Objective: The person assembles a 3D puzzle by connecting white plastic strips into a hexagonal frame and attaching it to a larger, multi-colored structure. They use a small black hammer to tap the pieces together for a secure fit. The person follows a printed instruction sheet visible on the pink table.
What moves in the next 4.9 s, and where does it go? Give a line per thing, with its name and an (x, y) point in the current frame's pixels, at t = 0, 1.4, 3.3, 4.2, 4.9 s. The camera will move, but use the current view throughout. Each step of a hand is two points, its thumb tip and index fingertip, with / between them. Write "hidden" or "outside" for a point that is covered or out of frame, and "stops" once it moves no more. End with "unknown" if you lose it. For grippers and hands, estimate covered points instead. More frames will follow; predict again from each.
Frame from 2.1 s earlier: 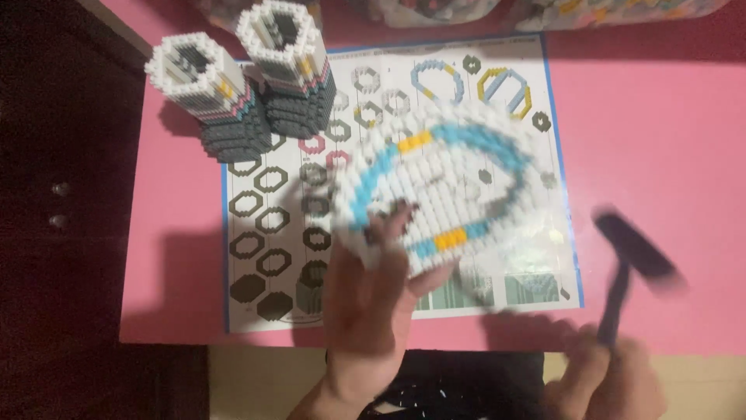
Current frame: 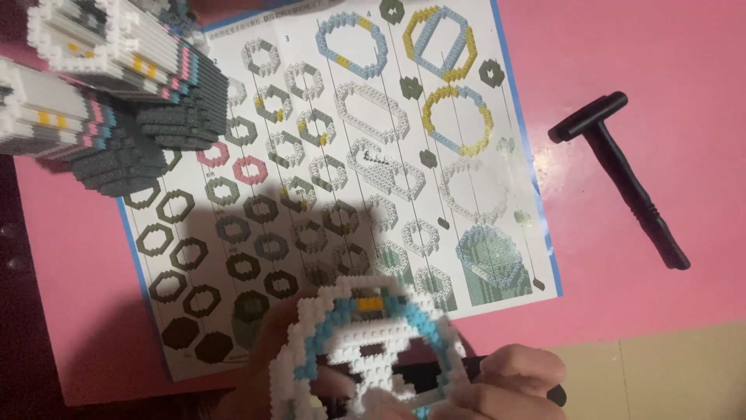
white oval block frame with blue and yellow trim: (367, 356) (430, 355) outside (43, 31) (26, 43)
white block leg with dark gray foot: (72, 131) (72, 131) (72, 131) (137, 166) (114, 163)
left hand: (335, 352)/(390, 352) (382, 323)/(377, 288) outside (150, 122)/(99, 77) (123, 130)/(26, 34)
right hand: (424, 362)/outside (469, 349)/(464, 301) unknown

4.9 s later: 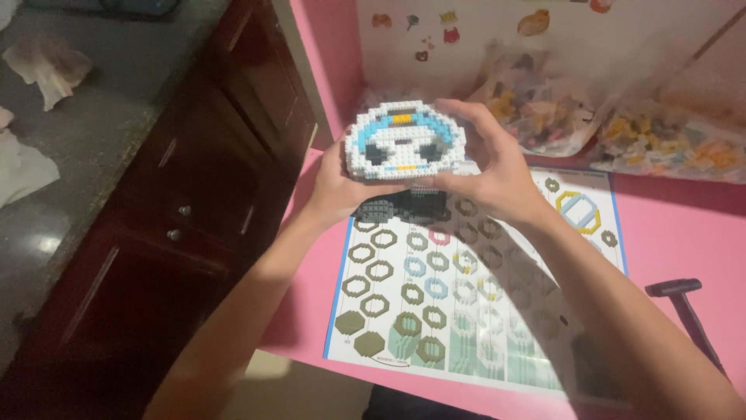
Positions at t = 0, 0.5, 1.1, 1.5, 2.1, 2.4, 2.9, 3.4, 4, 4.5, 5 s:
white oval block frame with blue and yellow trim: (404, 141) (407, 139) (399, 148) (400, 143) (401, 143) (396, 140) (398, 141) (393, 131) stops
white block leg with dark gray foot: (375, 201) (379, 203) (376, 202) (377, 196) (375, 196) (376, 194) (378, 195) (369, 185) (369, 187) (370, 179) (370, 179)
white block leg with dark gray foot: (427, 198) (427, 198) (427, 198) (427, 198) (426, 196) (423, 192) (427, 193) (422, 185) (423, 186) (428, 176) (428, 176)
left hand: (404, 188)/(378, 132) (403, 187)/(381, 141) (394, 193)/(375, 136) (366, 188)/(357, 136) (366, 188)/(361, 136) (365, 185)/(361, 133) (370, 189)/(363, 136) (359, 176)/(354, 128) (358, 182)/(346, 129) (321, 232)/(339, 220) outside/(597, 405)
right hand: (426, 178)/(437, 106) (417, 184)/(444, 102) (424, 183)/(440, 137) (432, 178)/(442, 140) (432, 180)/(435, 136) (430, 175)/(431, 130) (433, 175)/(433, 139) (428, 165)/(428, 129) (437, 175)/(441, 114) (515, 320)/(501, 286) outside

